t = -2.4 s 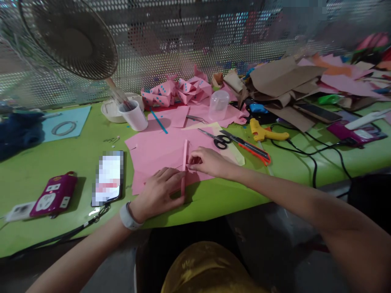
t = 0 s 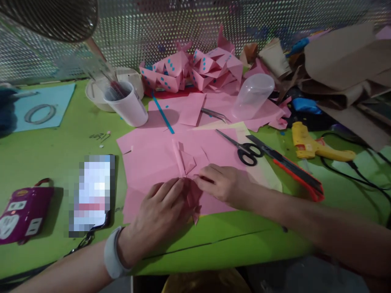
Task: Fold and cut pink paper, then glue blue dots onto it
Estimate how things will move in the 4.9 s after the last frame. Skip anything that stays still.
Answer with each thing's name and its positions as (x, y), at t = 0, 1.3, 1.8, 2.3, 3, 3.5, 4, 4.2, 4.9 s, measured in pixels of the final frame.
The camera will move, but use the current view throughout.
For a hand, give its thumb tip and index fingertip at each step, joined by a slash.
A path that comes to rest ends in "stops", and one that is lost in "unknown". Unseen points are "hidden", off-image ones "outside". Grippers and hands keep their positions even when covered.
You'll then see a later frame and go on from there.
left hand: (195, 204)/(192, 193) (197, 206)/(191, 178) (197, 208)/(192, 184) (198, 211)/(189, 187) (198, 211)/(192, 185) (193, 191)/(185, 175) (197, 187)/(180, 187) (194, 186)/(181, 187) (194, 189)/(182, 189)
right hand: (204, 181)/(197, 183) (207, 192)/(205, 189) (198, 172)/(208, 177) (189, 180)/(208, 184) (195, 180)/(207, 182) (194, 181)/(205, 183) (194, 182)/(204, 182) (194, 184)/(203, 182) (200, 179)/(206, 182)

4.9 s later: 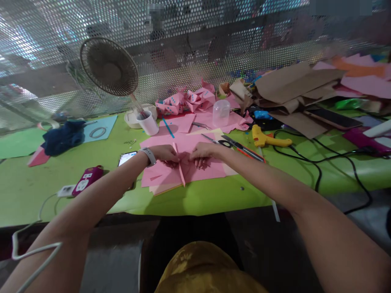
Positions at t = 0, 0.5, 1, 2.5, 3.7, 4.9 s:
folded pink origami piece: (181, 161) (180, 163) (180, 160) (169, 155) (170, 155) (171, 151)
left hand: (183, 163)/(177, 165) (169, 151)/(166, 158) (173, 153)/(170, 161) (171, 152)/(172, 155) (171, 154)/(173, 154) (171, 154)/(172, 158)
right hand: (189, 162)/(193, 164) (185, 162)/(188, 161) (185, 159)/(186, 161) (179, 171)/(171, 162) (181, 169)/(172, 169) (177, 165)/(180, 166)

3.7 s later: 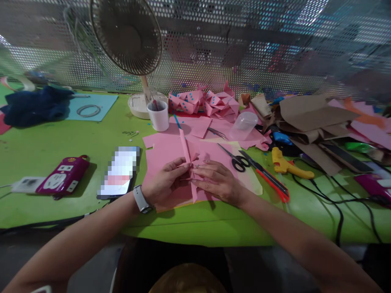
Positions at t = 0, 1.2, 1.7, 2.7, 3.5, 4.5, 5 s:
left hand: (193, 165)/(192, 164) (195, 165)/(191, 168) (197, 171)/(196, 171) (198, 170)/(195, 172) (196, 166)/(193, 163) (196, 167)/(190, 166) (197, 168)/(195, 164)
right hand: (201, 186)/(190, 184) (197, 179)/(198, 180) (198, 177)/(202, 181) (197, 179)/(198, 179) (198, 174)/(198, 177) stops

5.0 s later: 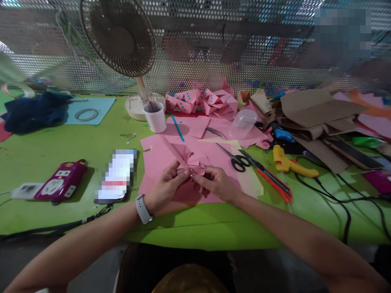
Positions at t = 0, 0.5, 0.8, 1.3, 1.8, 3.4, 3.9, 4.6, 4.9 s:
folded pink origami piece: (189, 163) (190, 164) (189, 163) (193, 163) (192, 162) (196, 175) (191, 163) (186, 166) (186, 166)
left hand: (193, 170)/(192, 166) (193, 169)/(188, 170) (192, 168)/(185, 169) (195, 170)/(192, 172) (195, 177)/(193, 181) (181, 166)/(181, 165) (196, 172)/(194, 177) unknown
right hand: (192, 178)/(194, 182) (193, 177)/(195, 183) (193, 175)/(197, 184) (197, 174)/(203, 181) (197, 175)/(203, 183) (207, 181)/(211, 186) (195, 180)/(198, 177) (197, 187)/(184, 181) (197, 189)/(185, 183)

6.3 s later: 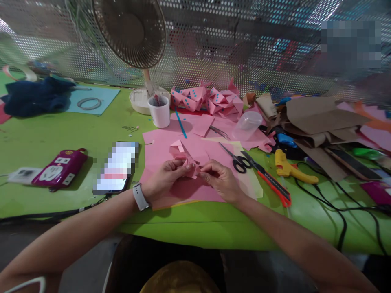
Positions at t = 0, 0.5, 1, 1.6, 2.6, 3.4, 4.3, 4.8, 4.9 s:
left hand: (195, 165)/(194, 171) (195, 166)/(194, 171) (196, 168)/(198, 172) (197, 170)/(200, 173) (200, 170)/(202, 171) (198, 167)/(197, 170) (197, 170)/(198, 172) (197, 167)/(196, 172) (195, 165)/(194, 169)
right hand: (198, 174)/(199, 176) (199, 174)/(201, 176) (199, 169)/(204, 174) (199, 168)/(203, 172) (199, 166)/(202, 171) (198, 167)/(203, 173) (199, 167)/(203, 173) (199, 168)/(202, 173) (201, 166)/(203, 171)

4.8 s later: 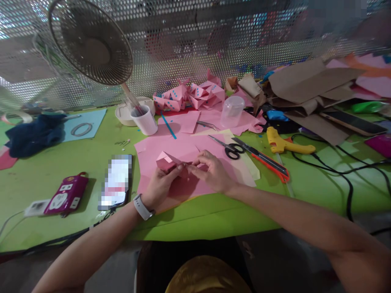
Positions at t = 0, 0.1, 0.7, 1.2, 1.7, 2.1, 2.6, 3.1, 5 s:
folded pink origami piece: (172, 164) (170, 164) (170, 163) (169, 163) (177, 170) (185, 158) (186, 157) (189, 153) (369, 87)
left hand: (185, 166)/(186, 170) (183, 164)/(184, 168) (183, 164)/(187, 168) (180, 163)/(187, 159) (168, 155)/(170, 145) (171, 158)/(173, 146) (172, 165)/(175, 146) (175, 164)/(175, 149) (156, 161)/(157, 150)
right hand: (186, 166)/(192, 170) (189, 164)/(192, 167) (184, 170)/(185, 175) (184, 174)/(186, 179) (190, 167)/(194, 175) (198, 150)/(200, 159) (201, 155)/(196, 153) (205, 151)/(196, 148) (341, 83)/(285, 92)

